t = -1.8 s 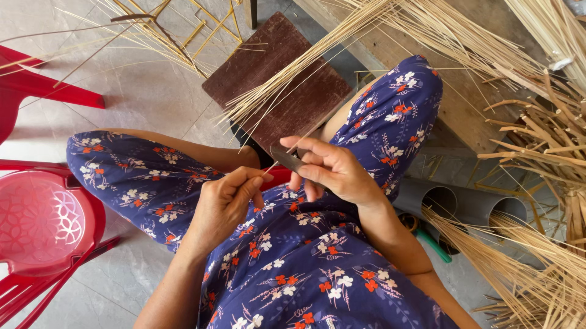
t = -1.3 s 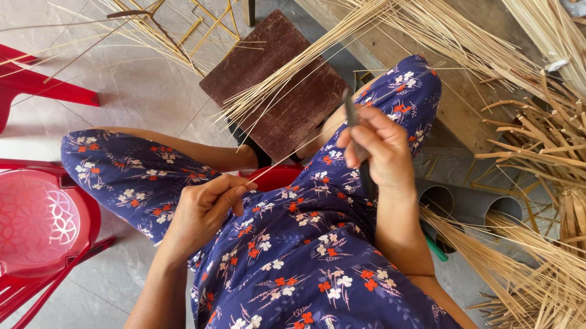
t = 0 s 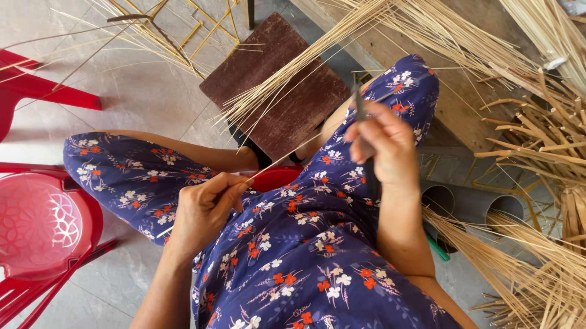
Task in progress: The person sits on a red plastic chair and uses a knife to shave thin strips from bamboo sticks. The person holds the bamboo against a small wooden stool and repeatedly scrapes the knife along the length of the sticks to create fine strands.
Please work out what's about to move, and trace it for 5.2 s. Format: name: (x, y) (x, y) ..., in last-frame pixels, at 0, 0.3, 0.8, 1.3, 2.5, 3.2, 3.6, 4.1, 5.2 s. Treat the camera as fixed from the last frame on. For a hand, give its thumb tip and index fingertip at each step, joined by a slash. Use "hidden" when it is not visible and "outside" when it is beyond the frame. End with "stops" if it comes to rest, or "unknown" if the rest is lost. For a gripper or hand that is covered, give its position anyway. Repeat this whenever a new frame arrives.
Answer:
black-handled knife: (366, 146) (432, 142) (314, 172) (337, 159) (359, 152) (307, 177) (360, 152) (347, 155) (501, 86)
thin bamboo strip: (293, 152) (263, 134) (300, 150) (300, 154) (299, 149) (296, 152) (301, 151) (299, 120) (476, 65)
left hand: (243, 184)/(249, 180) (220, 182)/(227, 178) (266, 181)/(270, 179) (262, 185)/(266, 182) (267, 174)/(271, 172) (269, 171)/(273, 167) (263, 178)/(266, 173) (260, 170)/(267, 163) (262, 166)/(265, 153)
right hand: (366, 124)/(358, 107) (445, 113)/(447, 87) (306, 165)/(291, 149) (333, 145)/(320, 135) (360, 128)/(352, 106) (299, 170)/(285, 152) (359, 129)/(348, 116) (343, 138)/(327, 122) (515, 43)/(507, 48)

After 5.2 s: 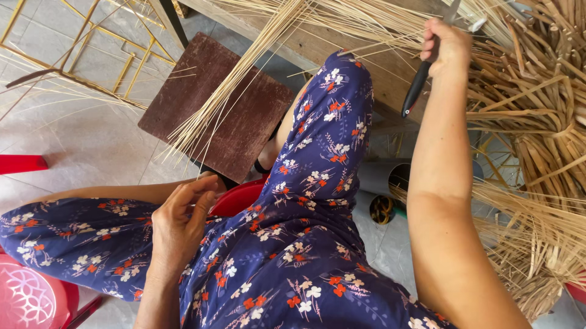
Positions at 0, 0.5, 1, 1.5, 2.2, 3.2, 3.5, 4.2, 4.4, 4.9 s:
black-handled knife: (430, 57) (396, 71) (397, 68) (380, 101) (291, 126) (256, 154) (278, 139) (311, 116) (349, 103) (261, 172)
thin bamboo strip: (403, 41) (378, 54) (379, 55) (364, 47) (364, 47) hidden hidden hidden hidden hidden
thin bamboo strip: hidden hidden hidden hidden hidden (214, 147) (204, 161) (209, 163) (175, 191) (205, 170)
left hand: (212, 192)/(213, 179) (217, 180)/(219, 169) (211, 164)/(214, 154) (203, 103)/(201, 97) (248, 89)/(238, 87) (189, 181)/(190, 177) (162, 207)/(163, 203) (169, 202)/(178, 197) (151, 213)/(162, 208) (194, 186)/(202, 181)
right hand: (432, 14)/(427, 20) (382, 37)/(378, 41) (392, 30)/(388, 34) (406, 57)/(385, 55) (286, 98)/(274, 85) (239, 135)/(223, 121) (264, 112)/(250, 97) (305, 86)/(294, 69) (351, 69)/(345, 56) (240, 157)/(220, 142)

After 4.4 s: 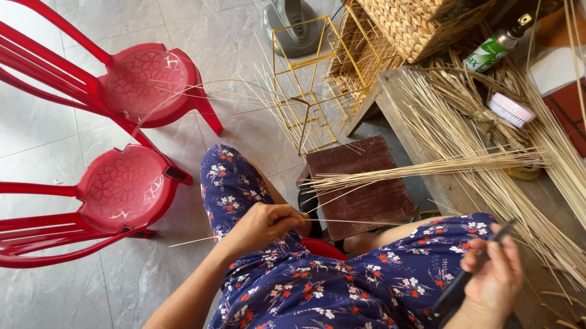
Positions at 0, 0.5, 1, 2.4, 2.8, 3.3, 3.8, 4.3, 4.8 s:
black-handled knife: (476, 267) (379, 257) (423, 260) (378, 267) (391, 259) (463, 274) (389, 266) (405, 261) (406, 261)
thin bamboo strip: (320, 220) (346, 224) (342, 225) (341, 224) (348, 227) (333, 226) (353, 229) (356, 232) (358, 232)
left hand: (298, 221)/(301, 223) (337, 227)/(339, 228) (322, 227)/(324, 230) (336, 228)/(338, 229) (337, 233)/(338, 234) (319, 226)/(322, 227) (337, 232)/(341, 232) (337, 236)/(338, 237) (336, 235)/(338, 236)
right hand: (496, 244)/(496, 232) (375, 235)/(366, 214) (432, 234)/(425, 217) (374, 244)/(365, 222) (390, 236)/(378, 219) (484, 252)/(485, 234) (387, 245)/(378, 222) (407, 237)/(396, 223) (407, 238)/(396, 224)

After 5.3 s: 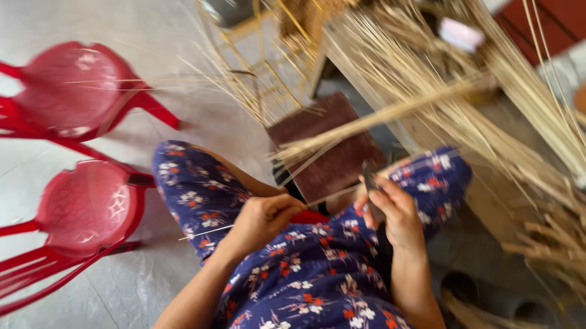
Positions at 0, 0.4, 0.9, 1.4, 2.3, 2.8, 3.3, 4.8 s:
black-handled knife: (376, 212) (390, 219) (432, 217) (420, 221) (339, 219) (347, 216) (349, 213) (405, 209)
thin bamboo strip: (316, 202) (324, 206) (325, 202) (224, 196) (312, 188) (337, 188) (327, 192) (316, 201)
left hand: (297, 209)/(301, 206) (283, 214)/(287, 213) (266, 213)/(271, 213) (195, 168)/(203, 169) (290, 191)/(297, 183) (300, 205)/(305, 190) (297, 210)/(303, 211) (281, 210)/(286, 212)
right hand: (375, 192)/(363, 180) (390, 199)/(379, 183) (444, 196)/(438, 179) (431, 197)/(427, 176) (334, 203)/(324, 180) (345, 200)/(336, 180) (343, 199)/(333, 184) (412, 189)/(406, 174)

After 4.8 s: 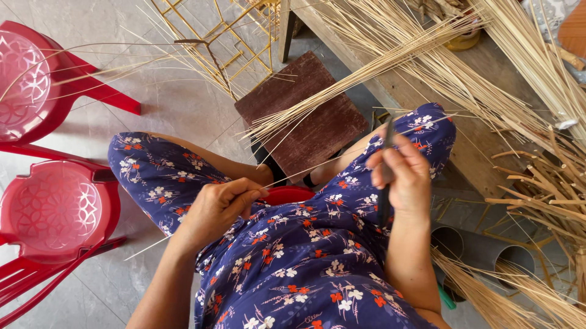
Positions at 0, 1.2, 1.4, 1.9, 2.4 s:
black-handled knife: (385, 172) (397, 166) (412, 158) (380, 136) (373, 145)
thin bamboo strip: (293, 176) (271, 177) (222, 171) hidden hidden
left hand: (256, 191)/(263, 192) (246, 187)/(255, 188) (219, 176)/(227, 174) unknown
right hand: (391, 151)/(384, 136) (404, 142)/(400, 124) (424, 131)/(422, 115) (386, 106)/(379, 95) (377, 116)/(370, 106)

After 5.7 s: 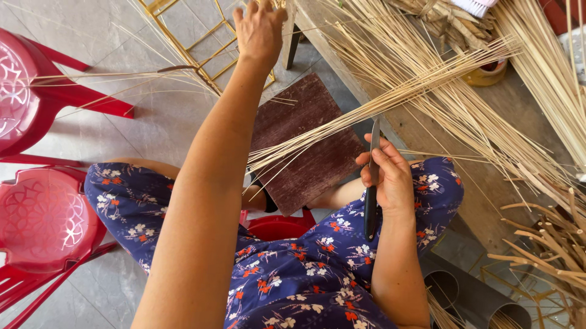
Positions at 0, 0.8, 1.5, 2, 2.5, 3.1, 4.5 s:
black-handled knife: (373, 178) (371, 179) (368, 180) (366, 180) (365, 178) (365, 177) (312, 216)
thin bamboo strip: hidden hidden hidden hidden (338, 112) (341, 108) (259, 206)
left hand: (274, 22)/(284, 17) (279, 35)/(280, 19) (340, 119)/(336, 114) (339, 110)/(333, 110) (341, 107)/(337, 106) (343, 102)/(339, 102) (250, 217)/(252, 204)
right hand: (377, 148)/(368, 136) (376, 149)/(368, 137) (373, 151)/(364, 139) (372, 150)/(363, 138) (372, 148)/(363, 136) (372, 146)/(362, 135) (304, 191)/(292, 176)

